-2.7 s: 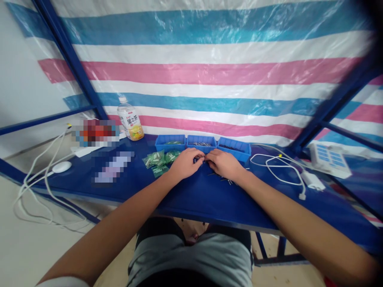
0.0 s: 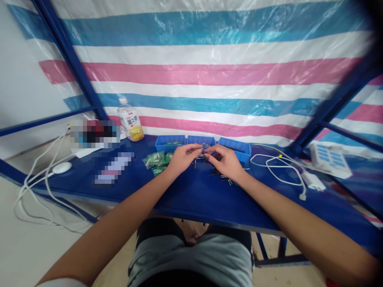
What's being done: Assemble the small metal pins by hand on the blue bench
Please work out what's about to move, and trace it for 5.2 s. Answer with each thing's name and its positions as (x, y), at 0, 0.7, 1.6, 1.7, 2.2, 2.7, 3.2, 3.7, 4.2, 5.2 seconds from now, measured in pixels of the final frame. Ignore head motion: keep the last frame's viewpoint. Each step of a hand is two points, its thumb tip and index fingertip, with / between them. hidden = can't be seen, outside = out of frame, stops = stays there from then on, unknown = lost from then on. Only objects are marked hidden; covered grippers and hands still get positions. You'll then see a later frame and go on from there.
left hand: (203, 151)/(203, 147) (201, 154)/(202, 144) (204, 156)/(203, 145) (205, 156)/(203, 144) (206, 156)/(204, 153) (205, 154)/(205, 152) (206, 157)/(207, 154) (205, 153)/(205, 151) (205, 155)/(206, 149) (201, 151)/(201, 146)
right hand: (206, 155)/(204, 153) (208, 154)/(205, 151) (204, 159)/(203, 160) (204, 158)/(203, 160) (206, 158)/(205, 158) (204, 158)/(203, 159) (205, 158)/(205, 157) (206, 156)/(203, 159) (206, 156)/(203, 160) (220, 141)/(217, 151)

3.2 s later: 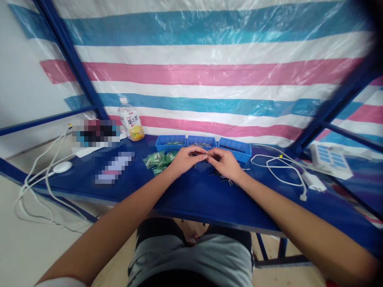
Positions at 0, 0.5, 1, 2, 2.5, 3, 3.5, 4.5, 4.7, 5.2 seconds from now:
small metal pin: (207, 155) (206, 152) (206, 152) (201, 149) hidden hidden hidden hidden hidden hidden
left hand: (207, 157)/(207, 154) (205, 153)/(206, 151) (206, 155)/(206, 149) (201, 151)/(202, 146) (202, 151)/(202, 146) (203, 153)/(203, 148) (204, 154)/(205, 149) (204, 154)/(202, 152) (205, 155)/(199, 154) (205, 154)/(200, 151)
right hand: (206, 158)/(205, 157) (206, 156)/(204, 159) (206, 156)/(203, 161) (220, 141)/(217, 151) (210, 163)/(204, 160) (213, 160)/(207, 159) (210, 155)/(205, 150) (206, 156)/(205, 156) stops

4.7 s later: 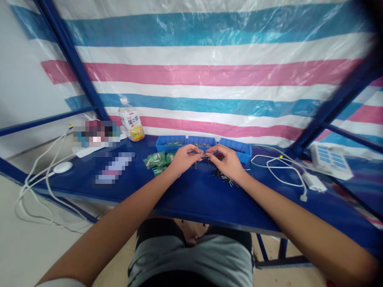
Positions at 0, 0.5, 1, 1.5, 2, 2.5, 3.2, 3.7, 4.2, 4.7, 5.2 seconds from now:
small metal pin: (204, 154) (206, 155) (205, 151) (205, 152) (206, 151) (208, 155) (206, 151) (208, 155) (207, 152) (205, 150) (199, 146)
left hand: (205, 156)/(199, 154) (205, 154)/(200, 151) (206, 154)/(204, 151) (206, 153)/(205, 151) (207, 155)/(207, 152) (208, 158)/(208, 154) (207, 155)/(207, 154) (208, 158)/(208, 155) (207, 155)/(207, 152) (206, 155)/(206, 149) (200, 148)/(201, 146)
right hand: (208, 155)/(207, 154) (207, 155)/(207, 155) (206, 155)/(206, 159) (204, 159)/(204, 161) (206, 158)/(205, 166) (206, 161)/(206, 166) (204, 161)/(204, 168) (207, 158)/(205, 162) (206, 159)/(205, 166) (206, 156)/(204, 159) (209, 154)/(209, 154)

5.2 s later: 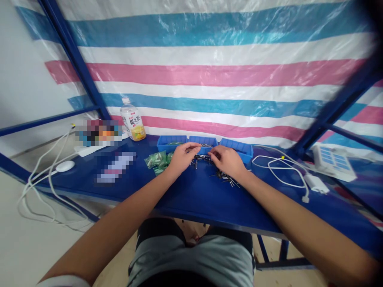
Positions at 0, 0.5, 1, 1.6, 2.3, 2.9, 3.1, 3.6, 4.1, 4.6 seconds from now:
left hand: (201, 149)/(202, 147) (202, 150)/(203, 149) (205, 155)/(206, 151) (210, 164)/(213, 150) (208, 161)/(211, 144) (205, 160)/(214, 153) (204, 159)/(211, 150) (205, 157)/(209, 151) (206, 158)/(212, 151) (206, 152)/(208, 147)
right hand: (210, 154)/(210, 155) (212, 162)/(207, 161) (213, 158)/(208, 157) (214, 156)/(208, 154) (213, 156)/(207, 150) (213, 157)/(210, 156) (214, 156)/(211, 156) (213, 158)/(207, 155) stops

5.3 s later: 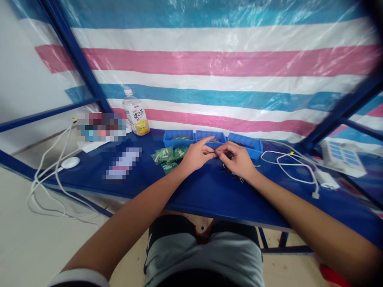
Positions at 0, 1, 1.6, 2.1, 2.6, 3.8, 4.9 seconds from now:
small metal pin: (215, 153) (216, 150) (215, 150) (214, 153) (218, 149) (218, 149) (212, 143)
left hand: (215, 157)/(215, 138) (215, 150)/(218, 144) (215, 152)/(214, 147) (215, 157)/(209, 151) (217, 152)/(214, 145) (217, 149)/(218, 147) (213, 146)/(213, 144)

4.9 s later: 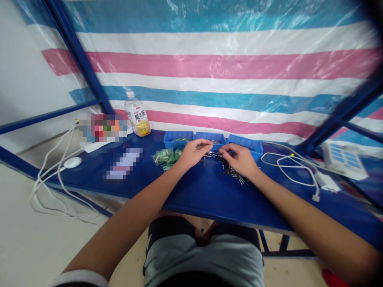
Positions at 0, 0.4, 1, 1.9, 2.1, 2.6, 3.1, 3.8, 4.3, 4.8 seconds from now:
left hand: (213, 147)/(213, 146) (213, 148)/(214, 146) (215, 152)/(216, 148) (215, 152)/(214, 136) (215, 151)/(216, 142) (217, 152)/(218, 146) (214, 154)/(211, 141) (215, 154)/(214, 146) (216, 151)/(218, 148) (214, 153)/(214, 142)
right hand: (221, 151)/(220, 152) (217, 162)/(210, 160) (219, 154)/(218, 149) (220, 157)/(212, 147) (222, 152)/(216, 148) (218, 154)/(216, 150) (218, 153)/(217, 148) (215, 156)/(215, 152) (220, 152)/(218, 150) (218, 152)/(218, 151)

